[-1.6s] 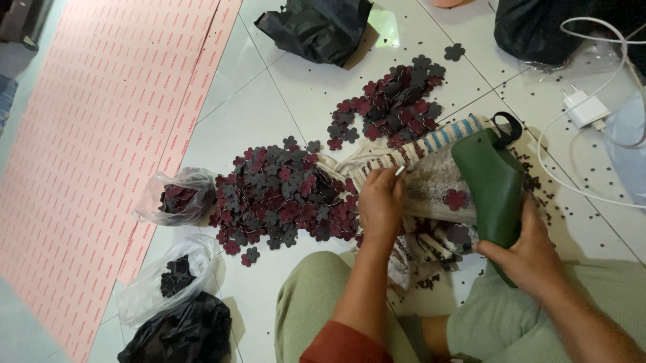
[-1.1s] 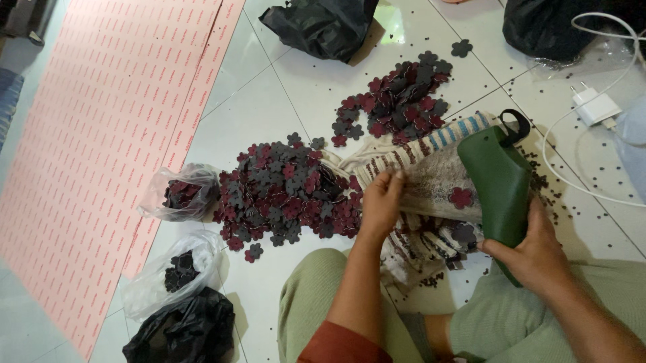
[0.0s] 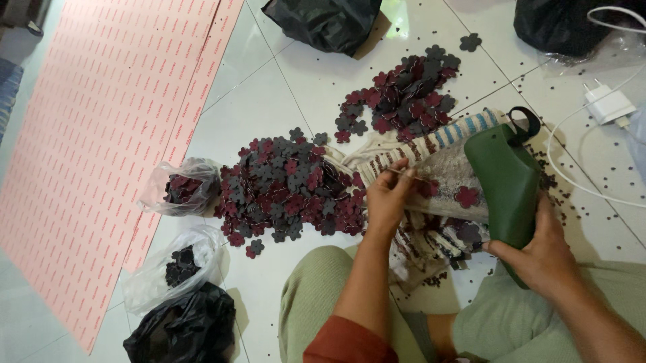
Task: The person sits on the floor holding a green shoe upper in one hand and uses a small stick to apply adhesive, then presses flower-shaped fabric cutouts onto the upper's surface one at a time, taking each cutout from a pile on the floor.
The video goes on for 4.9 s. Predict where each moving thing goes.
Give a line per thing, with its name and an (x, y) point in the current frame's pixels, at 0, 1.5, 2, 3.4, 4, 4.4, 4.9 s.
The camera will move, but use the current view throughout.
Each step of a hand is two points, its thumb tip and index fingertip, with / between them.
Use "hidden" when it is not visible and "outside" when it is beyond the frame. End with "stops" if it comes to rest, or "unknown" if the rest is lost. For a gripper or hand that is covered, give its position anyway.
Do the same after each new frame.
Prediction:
green plastic shoe last: (506, 184) (504, 199) (461, 214) (478, 204) (502, 197) (528, 186) (525, 183)
thin metal stick tool: (403, 173) (428, 179) hidden hidden (383, 171) (432, 173) (423, 171)
left hand: (409, 172)/(408, 162) (427, 188)/(430, 177) (418, 199)/(425, 183) (419, 187)/(418, 182) (386, 170)/(389, 164) (436, 178)/(435, 177) (416, 183)/(416, 174)
right hand: (488, 245)/(536, 185) (488, 277)/(535, 209) (471, 281)/(504, 205) (476, 272)/(522, 200) (495, 268)/(536, 210) (508, 251)/(538, 208) (503, 250)/(542, 196)

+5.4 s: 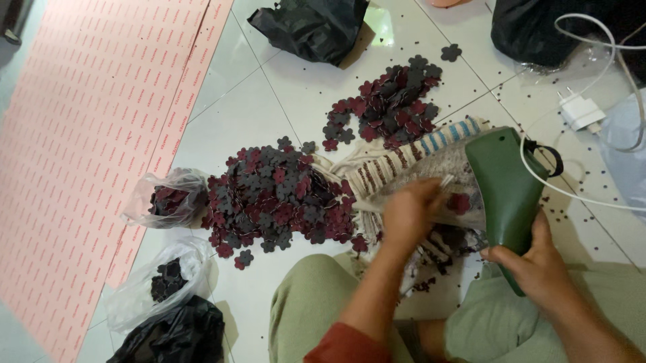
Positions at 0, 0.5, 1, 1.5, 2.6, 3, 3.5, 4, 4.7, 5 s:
green plastic shoe last: (508, 188) (507, 186) (507, 188) (505, 187) (506, 186) (498, 188) (497, 188) (494, 192) (464, 208) (509, 194)
thin metal stick tool: (445, 182) (465, 188) (407, 175) (397, 174) (412, 177) (429, 183) (429, 181) (426, 186) hidden hidden
maroon flower cutout: (459, 203) (441, 198) (421, 193) (425, 196) (425, 196) (425, 196) (425, 196) (425, 196) hidden hidden
left hand: (441, 195)/(439, 182) (457, 201)/(458, 188) (415, 184)/(405, 176) (401, 176)/(396, 168) (416, 183)/(417, 176) (429, 190)/(433, 177) (426, 191)/(433, 178) (424, 192)/(427, 181) stops
right hand: (488, 252)/(525, 199) (488, 250)/(522, 202) (487, 251)/(523, 202) (486, 251)/(524, 201) (483, 252)/(525, 199) (480, 255)/(531, 199) (479, 257)/(531, 200) (472, 259)/(530, 198) (469, 278)/(504, 201) (472, 281)/(519, 202)

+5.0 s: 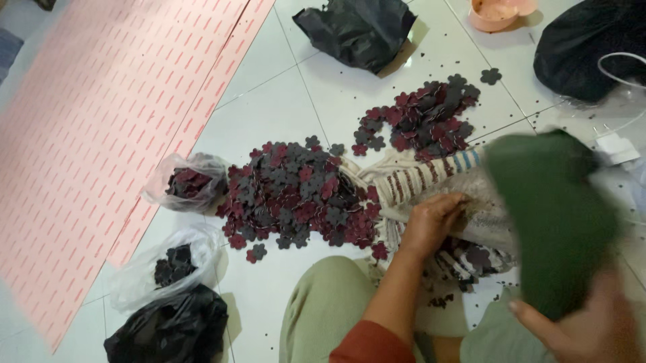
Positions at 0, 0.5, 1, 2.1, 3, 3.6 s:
green plastic shoe last: (555, 217) (498, 226) (491, 209) (525, 208) stops
thin metal stick tool: hidden hidden hidden (388, 175) (416, 185) (434, 192)
maroon flower cutout: hidden hidden hidden (460, 204) (461, 190) hidden
left hand: (460, 209)/(463, 195) (456, 213)/(460, 203) (458, 208)/(460, 198) (395, 174)/(399, 168) (423, 198)/(415, 191) (447, 210)/(440, 193)
right hand: (509, 299)/(568, 226) (500, 296)/(548, 225) (494, 274)/(536, 205) (482, 240)/(464, 210) (452, 196)/(449, 181) (459, 306)/(470, 264)

